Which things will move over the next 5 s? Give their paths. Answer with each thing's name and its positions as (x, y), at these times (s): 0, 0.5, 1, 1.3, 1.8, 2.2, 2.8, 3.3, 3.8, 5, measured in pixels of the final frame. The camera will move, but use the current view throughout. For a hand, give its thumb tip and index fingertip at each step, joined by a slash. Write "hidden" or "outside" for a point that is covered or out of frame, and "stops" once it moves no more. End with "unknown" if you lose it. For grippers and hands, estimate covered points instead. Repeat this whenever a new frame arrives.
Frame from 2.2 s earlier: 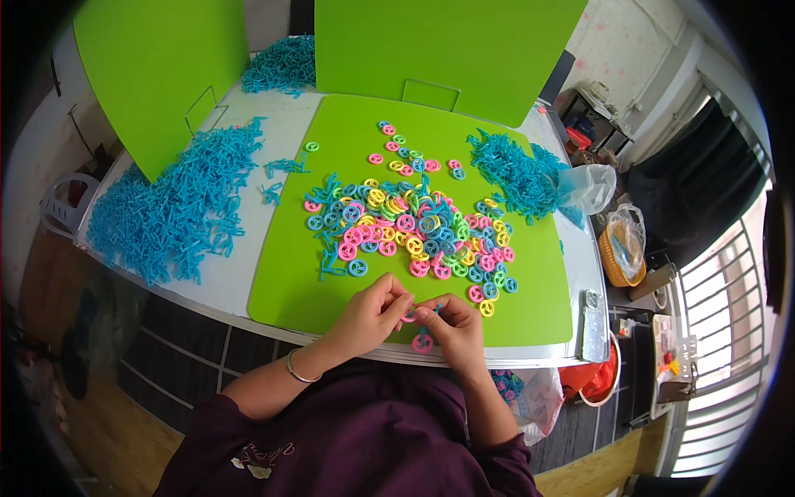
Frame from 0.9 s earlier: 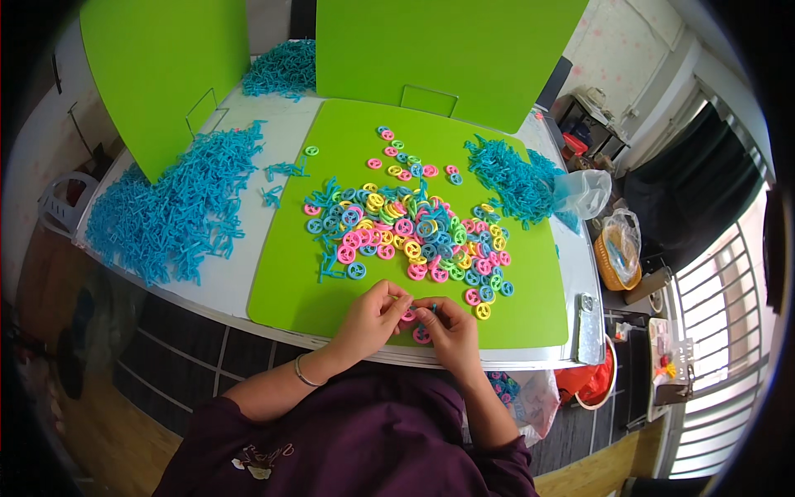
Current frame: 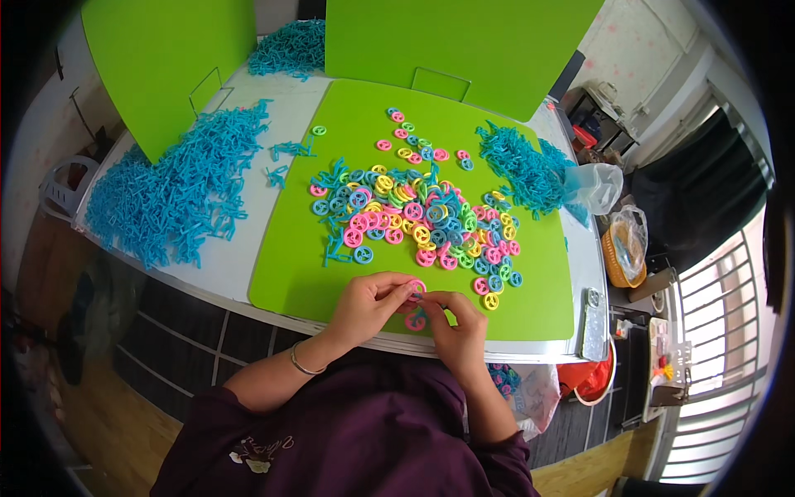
blue toy bicycle frame: (420, 306) (429, 316) (430, 319) (438, 318) hidden hidden hidden hidden hidden hidden
pink toy wheel: (416, 319) (427, 332) (424, 334) (430, 335) hidden hidden hidden hidden hidden hidden
blue toy bicycle frame: (334, 251) (334, 251) (334, 251) (334, 251) (354, 259) (370, 265) (367, 270) (451, 290) (414, 294) (394, 311)
blue toy wheel: (363, 255) (363, 255) (363, 255) (363, 255) (363, 255) (391, 279) (405, 278) (418, 277) stops
left hand: (409, 289)/(417, 282) (417, 296)/(423, 291) (418, 296)/(422, 290) (418, 294)/(423, 294) (363, 262)/(365, 243) (377, 277)/(383, 258) (346, 247)/(347, 239) (393, 252)/(394, 243) (399, 274)/(406, 272) (388, 273)/(401, 276)
right hand: (429, 305)/(427, 298) (431, 308)/(433, 304) (432, 300)/(436, 300) (440, 295)/(440, 294) (509, 380)/(512, 374) (470, 372)/(473, 348) (368, 287)/(377, 273) (458, 262)/(449, 250) (415, 293)/(412, 281) (426, 310)/(421, 287)

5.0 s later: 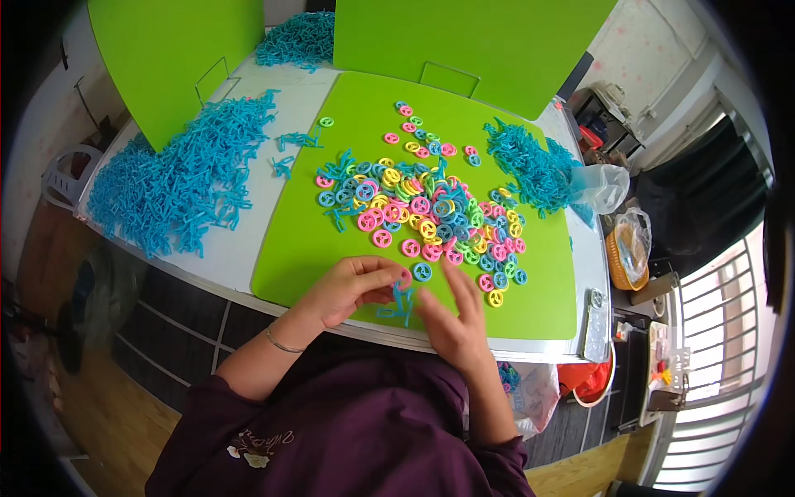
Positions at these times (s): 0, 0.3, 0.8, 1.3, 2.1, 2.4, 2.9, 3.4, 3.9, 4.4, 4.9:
blue toy bicycle frame: (397, 306) (435, 298) (432, 293) (430, 294) (427, 288) (425, 289) (441, 300) (433, 294) (480, 320) hidden hidden
pink toy wheel: (401, 278) (424, 314) (430, 314) (431, 319) (423, 311) (421, 315) (443, 320) (430, 318) (459, 330) hidden hidden
pink toy wheel: (383, 237) (382, 237) (413, 290) (412, 291) (413, 291) (412, 288) (425, 286) (423, 282) hidden hidden hidden
blue toy bicycle frame: (338, 219) (338, 219) (338, 219) (338, 219) (338, 219) (338, 219) (338, 219) (338, 219) (338, 219) (373, 237) (409, 256)
left hand: (392, 267)/(405, 270) (388, 249)/(394, 232) (411, 274)/(410, 282) (410, 276)/(410, 283) (408, 276)/(405, 285) (403, 276)/(400, 284) (406, 273)/(409, 264) (417, 282)/(415, 280) (398, 267)/(398, 251) (353, 230)/(348, 206) (404, 273)/(406, 258)
right hand: (429, 305)/(425, 281) (432, 306)/(432, 295) (435, 287)/(430, 288) (435, 284)/(429, 288) (427, 282)/(425, 286) (427, 282)/(426, 286) (446, 276)/(433, 282) (436, 279)/(427, 285) (475, 326)/(467, 318) (491, 367)/(500, 339) (409, 283)/(418, 254)

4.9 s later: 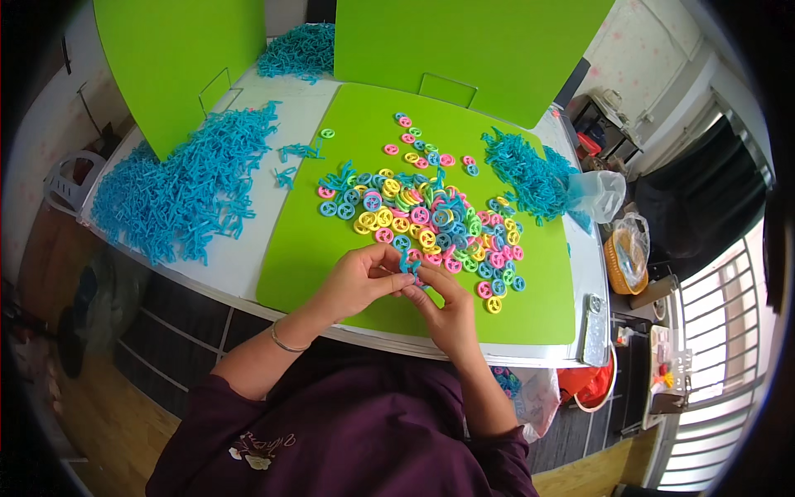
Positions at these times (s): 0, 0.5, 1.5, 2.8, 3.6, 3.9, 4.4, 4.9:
blue toy wheel: (423, 281) (423, 281) (423, 281) (423, 281) (417, 265) stops
blue toy bicycle frame: (409, 265) (460, 280) (423, 292) (414, 311) (450, 309) (421, 310) (426, 308) (428, 310)
pink toy wheel: hidden (390, 272) (406, 289) (405, 291) (439, 333) (424, 335) stops
pink toy wheel: (418, 276) (418, 276) (418, 276) (418, 276) (409, 271) (408, 306) (412, 306) (417, 304)
left hand: (404, 281)/(406, 267) (392, 267)/(393, 245) (399, 286)/(405, 281) (399, 285)/(406, 280) (413, 275)/(407, 268) (406, 291)/(412, 294) (409, 292)/(412, 296) (410, 299)/(411, 299)
right hand: (409, 291)/(417, 262) (460, 279)/(453, 278) (422, 302)/(420, 295) (430, 326)/(427, 306) (452, 305)/(445, 301) (421, 310)/(421, 307) (425, 301)/(427, 302) (428, 296)/(431, 303)

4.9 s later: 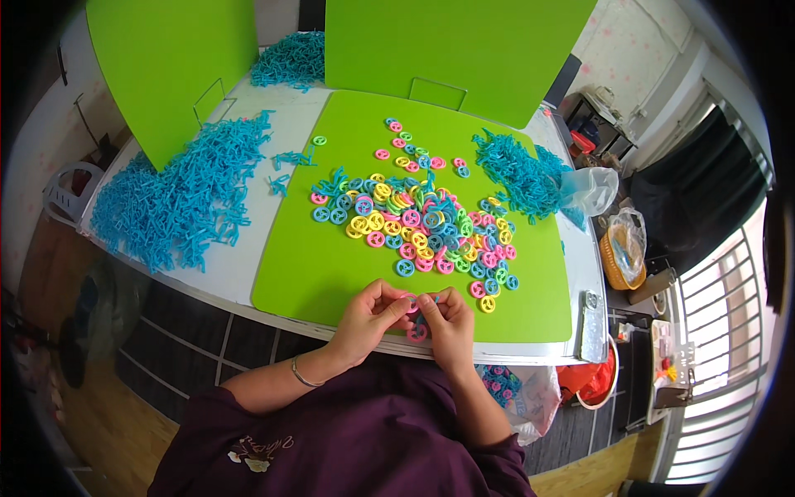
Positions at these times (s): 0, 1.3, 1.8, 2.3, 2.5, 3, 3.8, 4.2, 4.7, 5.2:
blue toy bicycle frame: hidden (429, 180) (429, 180) (429, 180) (432, 177) (440, 235) (417, 281) (404, 286) (414, 281) (400, 323)
yellow toy wheel: hidden hidden hidden hidden hidden (408, 253) (399, 277) (396, 279) (403, 277) (414, 303)
left hand: (404, 301)/(405, 300) (402, 299)/(406, 300) (343, 229)/(336, 201) (391, 255)/(395, 230) (386, 248)/(393, 233) (399, 254)/(405, 248) (389, 273)/(397, 265) (387, 274)/(395, 268) (391, 276)/(400, 267) (391, 264)/(399, 262)
right hand: (422, 298)/(425, 304) (431, 295)/(425, 297) (521, 390)/(525, 371) (476, 211)/(479, 202) (431, 180)/(439, 167) (447, 236)/(448, 214) (414, 290)/(414, 277) (410, 296)/(408, 277) (413, 296)/(417, 271) (418, 326)/(414, 315)

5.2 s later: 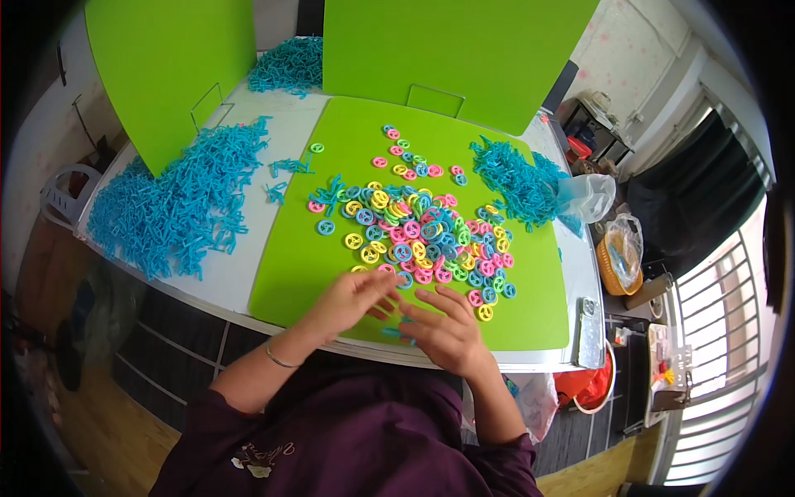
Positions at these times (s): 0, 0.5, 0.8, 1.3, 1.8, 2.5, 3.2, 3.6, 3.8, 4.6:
blue toy bicycle frame: (397, 332) (424, 312) (411, 321) (413, 316) (416, 310) (408, 314) (406, 318) (423, 318) (427, 318) hidden
yellow toy wheel: (411, 311) (423, 337) (408, 345) (409, 337) (408, 333) (399, 330) (404, 337) (418, 339) (421, 339) hidden
yellow toy wheel: (353, 241) (362, 253) (396, 307) (399, 311) (402, 307) (394, 303) (393, 311) (412, 302) (422, 301) hidden
left hand: (388, 273)/(396, 271) (366, 257)/(363, 249) (394, 294)/(395, 303) (396, 300)/(393, 312) (394, 300)/(394, 311) (386, 292)/(385, 301) (388, 294)/(389, 304) (377, 281)/(396, 288) (383, 287)/(395, 281) (394, 302)/(397, 279)
right hand: (415, 334)/(412, 324) (428, 304)/(426, 302) (409, 318)/(410, 314) (412, 310)/(416, 307) (415, 303)/(418, 304) (411, 304)/(412, 303) (407, 313)/(403, 308) (428, 299)/(419, 297) (436, 300)/(426, 299) (518, 394)/(522, 373)

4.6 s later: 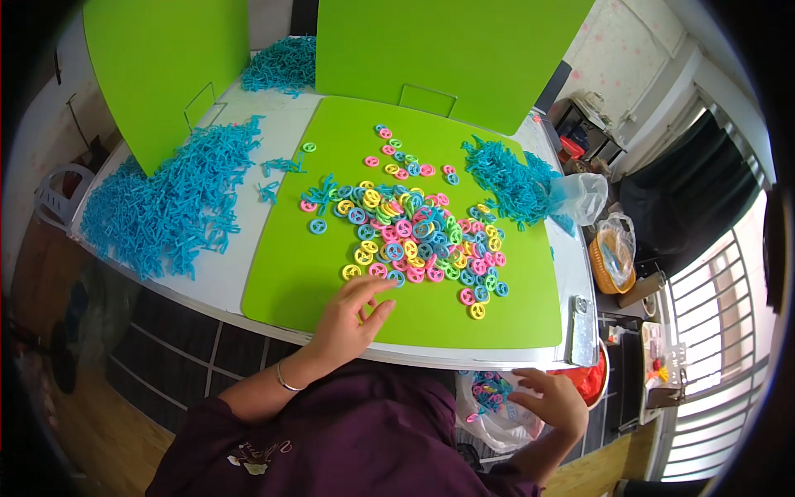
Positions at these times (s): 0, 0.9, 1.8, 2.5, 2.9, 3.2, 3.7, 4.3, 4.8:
blue toy bicycle frame: hidden (422, 269) (398, 304) (397, 302) (395, 320) (418, 327) (416, 312) (409, 318) (408, 321)
yellow toy wheel: (352, 272) (386, 284) (392, 299) (391, 297) (385, 295) (412, 342) (422, 333) (410, 339) (405, 337)
yellow toy wheel: hidden hidden (377, 263) (377, 263) (377, 263) (379, 262) (399, 302) (398, 304) (403, 308)
left hand: (388, 302)/(391, 279) (379, 284)/(383, 277) (381, 293)/(388, 288) (381, 294)/(388, 290) (383, 295)/(389, 288) (386, 277)/(388, 251) (385, 301)/(395, 290) (386, 307)/(393, 296) (386, 308)/(396, 298)
right hand: (512, 393)/(516, 373) (422, 277)/(430, 265) (400, 313)/(402, 296) (400, 311)/(404, 291) (416, 318)/(411, 298) (417, 328)/(413, 322) (423, 292)/(415, 297) (414, 297)/(408, 306) (414, 295)/(409, 304)

